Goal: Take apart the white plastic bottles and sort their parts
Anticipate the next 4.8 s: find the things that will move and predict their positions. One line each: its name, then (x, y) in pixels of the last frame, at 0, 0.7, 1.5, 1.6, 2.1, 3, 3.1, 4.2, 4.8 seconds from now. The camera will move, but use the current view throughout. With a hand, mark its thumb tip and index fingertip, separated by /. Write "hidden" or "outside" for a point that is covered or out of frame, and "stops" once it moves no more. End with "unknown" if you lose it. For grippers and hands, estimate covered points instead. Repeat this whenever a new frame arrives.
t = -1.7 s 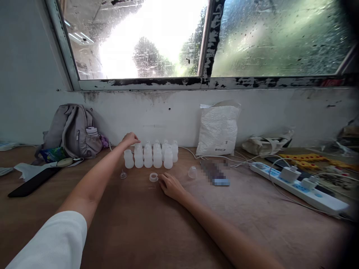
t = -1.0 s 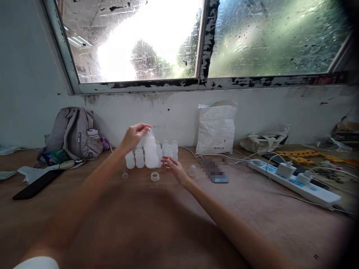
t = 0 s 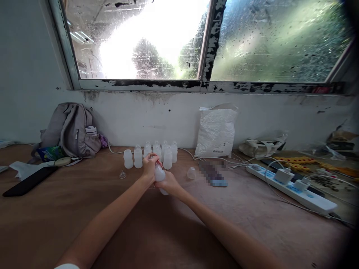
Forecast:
white plastic bottle: (161, 180) (189, 157) (192, 163) (192, 164) (192, 162) (176, 173) (176, 172) (173, 163) (163, 168)
clear dome cap: (156, 162) (163, 161) (183, 173) (182, 173) (183, 174) hidden hidden hidden (182, 175)
white screw ring: (158, 169) (191, 148) (191, 153) (191, 153) (190, 150) hidden hidden (173, 153) (172, 162)
left hand: (159, 157)/(157, 157) (168, 165)/(167, 156) (186, 179)/(184, 169) (186, 179)/(184, 169) (185, 174)/(184, 164) (180, 156)/(179, 158) (179, 155)/(179, 158) (180, 153)/(176, 149) (173, 171)/(173, 162)
right hand: (155, 184)/(157, 179) (181, 155)/(186, 152) (186, 159)/(188, 160) (186, 159)/(187, 161) (184, 157)/(186, 158) (174, 173)/(169, 172) (173, 172)/(170, 171) (166, 167)/(167, 161) (174, 157)/(174, 157)

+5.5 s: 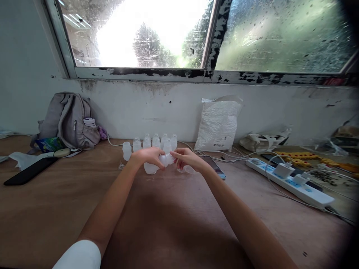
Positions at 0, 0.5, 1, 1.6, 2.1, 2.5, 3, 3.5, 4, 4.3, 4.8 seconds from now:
white plastic bottle: (154, 164) (154, 167) (151, 167) (140, 129) (122, 133) (129, 143) hidden hidden hidden hidden hidden
white screw ring: (168, 159) (168, 158) (166, 158) (168, 153) (167, 154) (168, 154) (167, 157) (164, 165) (151, 169) (148, 174) (147, 179)
clear bottle nipple: (172, 157) (172, 156) (171, 156) hidden hidden hidden hidden (167, 164) (151, 168) (147, 176) (147, 182)
left hand: (164, 165)/(163, 159) (163, 169)/(162, 165) (162, 169)/(162, 165) (145, 129)/(142, 115) (125, 131)/(117, 122) (137, 141)/(136, 138) unknown
right hand: (171, 153)/(171, 157) (174, 159)/(169, 153) (170, 154)/(169, 157) (173, 153)/(171, 150) (171, 154)/(170, 152) (171, 154)/(171, 153) (170, 157)/(170, 155) (165, 164)/(165, 163) (155, 172)/(158, 169) (151, 176)/(153, 172) (149, 179)/(152, 177)

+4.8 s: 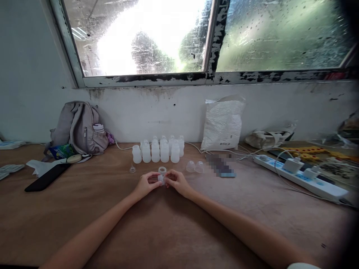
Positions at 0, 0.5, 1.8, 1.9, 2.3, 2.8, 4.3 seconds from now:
white screw ring: (161, 179) (160, 180) (160, 182) (160, 182) (160, 182) (160, 180) (172, 171)
clear bottle nipple: (162, 182) (160, 183) (162, 185) (162, 186) (161, 184) (160, 181) (138, 168)
left hand: (162, 184)/(161, 175) (163, 188)/(162, 178) (163, 181)/(163, 180) (163, 183)/(163, 180) (163, 185)/(161, 178) (164, 186)/(161, 175) (140, 168)/(140, 168)
right hand: (164, 179)/(165, 178) (162, 180)/(163, 180) (163, 183)/(165, 183) (163, 184)/(165, 184) (164, 183)/(163, 183) (164, 180)/(164, 182) (174, 175)/(171, 166)

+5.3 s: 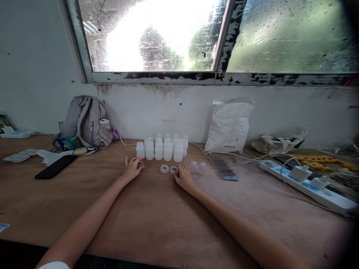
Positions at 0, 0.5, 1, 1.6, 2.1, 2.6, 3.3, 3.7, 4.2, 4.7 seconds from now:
white plastic bottle: (150, 152) (150, 152) (150, 152) (150, 152) (150, 151) (148, 143) (162, 178) (169, 177) (170, 181) (170, 183)
clear dome cap: (150, 140) (150, 140) (150, 140) (150, 140) (149, 140) (148, 129) (163, 163) (177, 166) (178, 168) (180, 171)
white screw ring with clear nipple: (150, 143) (150, 143) (150, 143) (150, 143) (150, 144) (148, 134) (162, 168) (174, 170) (175, 173) (176, 175)
left hand: (143, 166)/(145, 159) (144, 166)/(145, 160) (144, 165)/(144, 159) (144, 162)/(144, 157) (152, 139)/(150, 135) (152, 129)/(150, 127) (169, 178)/(165, 166) (172, 185)/(171, 175) (172, 189)/(171, 182) (174, 192)/(173, 186)
right hand: (176, 173)/(174, 166) (175, 173)/(173, 166) (174, 173)/(174, 166) (175, 173)/(174, 166) (176, 173)/(174, 166) (176, 173)/(175, 164) (170, 178)/(167, 169) (175, 161)/(179, 167) (174, 163)/(181, 172) (179, 162)/(187, 170)

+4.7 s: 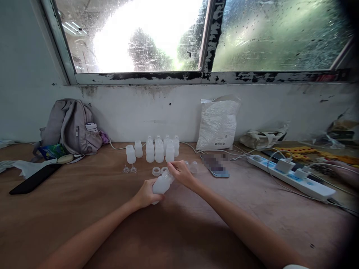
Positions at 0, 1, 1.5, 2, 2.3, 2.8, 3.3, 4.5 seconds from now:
white plastic bottle: (160, 186) (154, 194) (156, 189) (157, 187) (163, 194) (163, 199) (163, 200) (160, 207)
clear dome cap: (170, 173) (179, 155) (177, 166) stops
white screw ring with clear nipple: (167, 178) (164, 176) (161, 172) (159, 170) (165, 177) (167, 178) stops
left hand: (164, 196)/(163, 190) (153, 193)/(161, 198) (156, 188)/(165, 192) (158, 188)/(164, 185) (171, 194)/(168, 192) (170, 202)/(171, 199) (168, 206)/(171, 199) (159, 209)/(167, 210)
right hand: (168, 164)/(177, 172) (179, 151)/(180, 147) (177, 169)/(175, 161) (166, 162)/(165, 167) (156, 172)/(164, 175) (160, 173)/(166, 178) (160, 174)/(166, 178) (162, 178)/(168, 183)

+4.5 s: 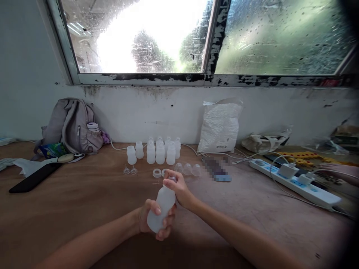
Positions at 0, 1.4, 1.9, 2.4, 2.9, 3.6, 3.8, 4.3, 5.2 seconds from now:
white plastic bottle: (161, 210) (159, 196) (159, 196) (159, 195) (159, 197) (147, 175) (149, 180) (147, 169) (141, 156)
white screw ring with clear nipple: (171, 182) (164, 176) (165, 177) (165, 176) (167, 178) (170, 182) (170, 183) (170, 185) (167, 187)
left hand: (160, 213)/(168, 214) (168, 197)/(166, 196) (167, 198)/(165, 194) (167, 198)/(165, 195) (168, 203)/(166, 199) (151, 181)/(148, 168) (153, 185)/(150, 172) (148, 170)/(145, 165) (143, 155)/(141, 150)
right hand: (163, 181)/(169, 186) (167, 178)/(171, 180) (164, 179)/(166, 176) (169, 180)/(166, 173) (168, 181)/(164, 175) (169, 190)/(167, 178) (169, 191)/(166, 178) (168, 193)/(165, 179) (166, 195)/(165, 184)

